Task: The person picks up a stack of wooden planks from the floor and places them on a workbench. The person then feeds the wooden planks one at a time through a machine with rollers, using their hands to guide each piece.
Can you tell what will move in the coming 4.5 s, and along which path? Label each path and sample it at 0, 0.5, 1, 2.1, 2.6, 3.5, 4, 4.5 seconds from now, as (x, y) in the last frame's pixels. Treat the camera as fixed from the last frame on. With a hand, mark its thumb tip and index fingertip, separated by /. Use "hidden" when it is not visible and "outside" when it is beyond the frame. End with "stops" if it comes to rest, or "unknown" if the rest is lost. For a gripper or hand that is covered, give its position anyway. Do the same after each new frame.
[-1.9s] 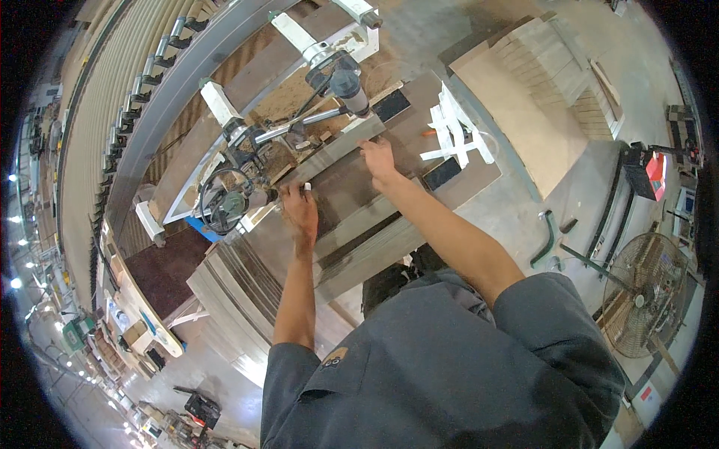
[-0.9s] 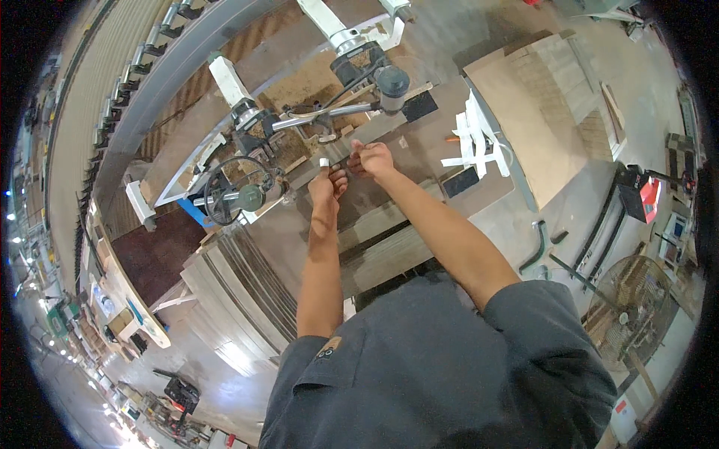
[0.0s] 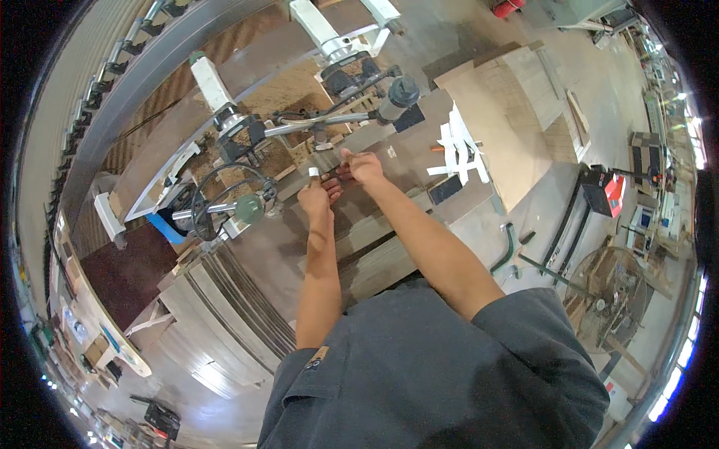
narrow gray-brown wooden plank: (335, 155) (334, 149) (317, 160) (312, 161) (327, 149) (247, 296) (239, 302) (239, 302)
narrow gray-brown wooden plank: (373, 227) (373, 227) (373, 227) (373, 227) (373, 227) (356, 233) (356, 230) (333, 165)
left hand: (313, 172)/(325, 175) (319, 166)/(332, 168) (305, 177)/(316, 179) (302, 180)/(312, 180) (323, 171)/(313, 152) (263, 312)/(241, 305) (314, 256)/(303, 237) (316, 194)/(319, 172)
right hand: (340, 151)/(343, 166) (348, 141)/(352, 154) (334, 151)/(333, 164) (322, 159)/(328, 175) (423, 160)/(412, 160) (380, 221)/(371, 200) (384, 220)/(374, 207) (353, 166)/(339, 157)

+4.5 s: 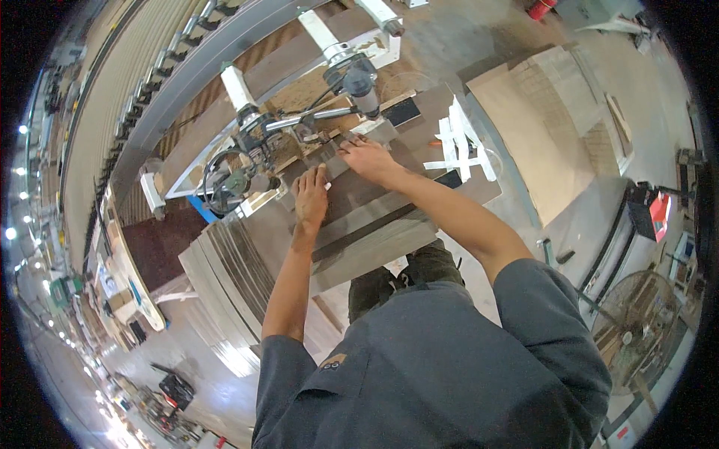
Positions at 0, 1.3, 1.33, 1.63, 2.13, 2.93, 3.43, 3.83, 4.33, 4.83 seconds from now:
left hand: (323, 185)/(323, 164) (302, 174)/(313, 175) (302, 174)/(314, 175) (304, 171)/(316, 173) (310, 171)/(322, 171) (317, 171)/(328, 170) (318, 169)/(331, 170) (318, 169)/(330, 169) (314, 170)/(326, 171) (325, 168)/(316, 164)
right hand: (354, 159)/(342, 151) (351, 155)/(352, 158) (351, 154)/(350, 157) (352, 138)/(352, 150) (363, 133)/(360, 146) (367, 132)/(366, 145) (367, 131)/(368, 145) (370, 131)/(369, 144) (365, 133)/(363, 147) (360, 146)/(361, 151)

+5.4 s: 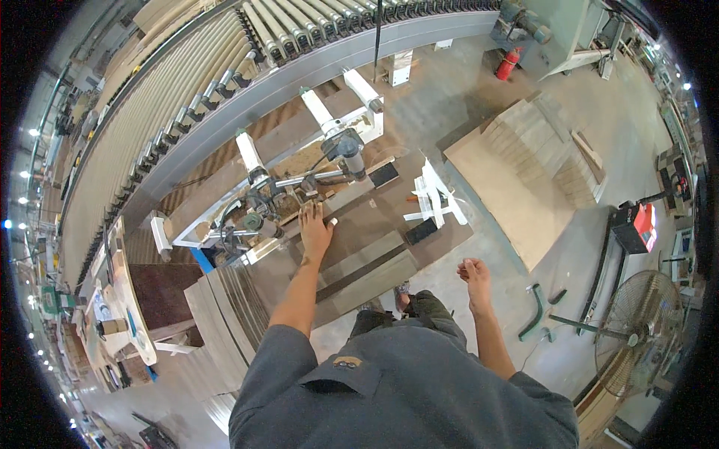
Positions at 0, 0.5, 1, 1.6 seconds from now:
narrow gray-brown wooden plank: (335, 204) (316, 246) (231, 321) (234, 322)
left hand: (331, 220)/(320, 202) (317, 253)/(309, 238) (247, 332)/(227, 325) (243, 325)/(224, 322)
right hand: (467, 259)/(462, 261) (433, 248)/(432, 246) (374, 255)/(370, 239) (381, 258)/(370, 245)

